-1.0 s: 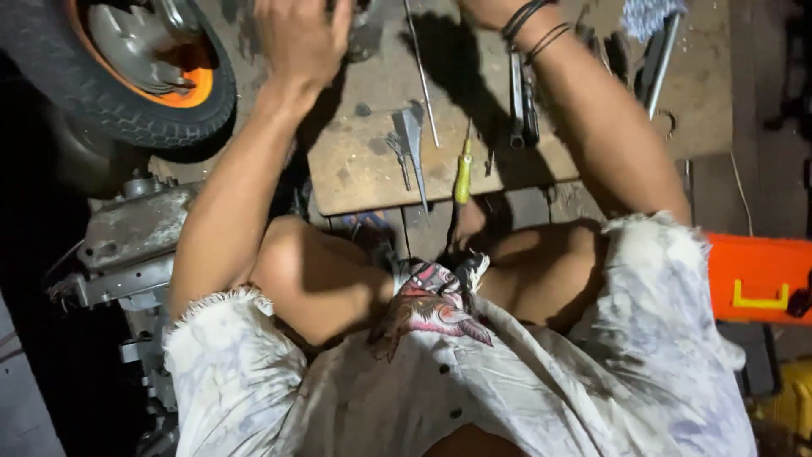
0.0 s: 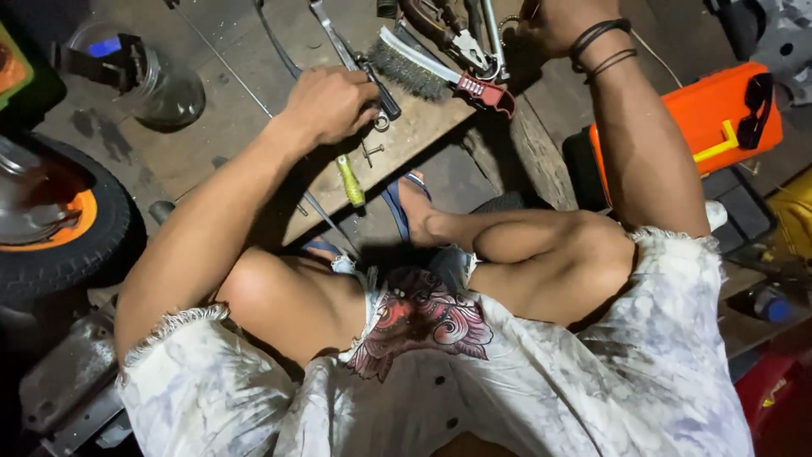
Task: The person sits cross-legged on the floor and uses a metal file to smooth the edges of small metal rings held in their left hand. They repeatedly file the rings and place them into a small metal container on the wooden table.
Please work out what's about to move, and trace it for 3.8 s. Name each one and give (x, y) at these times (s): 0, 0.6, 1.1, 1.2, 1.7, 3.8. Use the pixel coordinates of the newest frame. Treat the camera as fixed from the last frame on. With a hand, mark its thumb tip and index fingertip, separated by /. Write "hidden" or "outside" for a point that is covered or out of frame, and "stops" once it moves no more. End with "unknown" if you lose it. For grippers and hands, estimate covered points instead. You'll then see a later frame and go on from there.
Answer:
left hand: (380, 114)/(370, 99) (387, 110)/(374, 101) (389, 100)/(384, 82) (382, 98)/(379, 79) (358, 70)/(357, 56) (252, 140)/(263, 129)

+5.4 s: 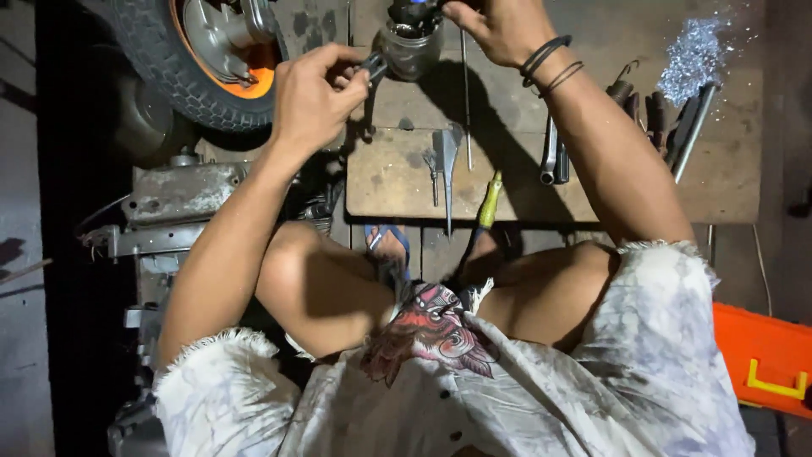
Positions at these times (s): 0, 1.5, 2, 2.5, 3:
left hand: (366, 71)/(365, 58) outside outside outside (432, 72)/(379, 20)

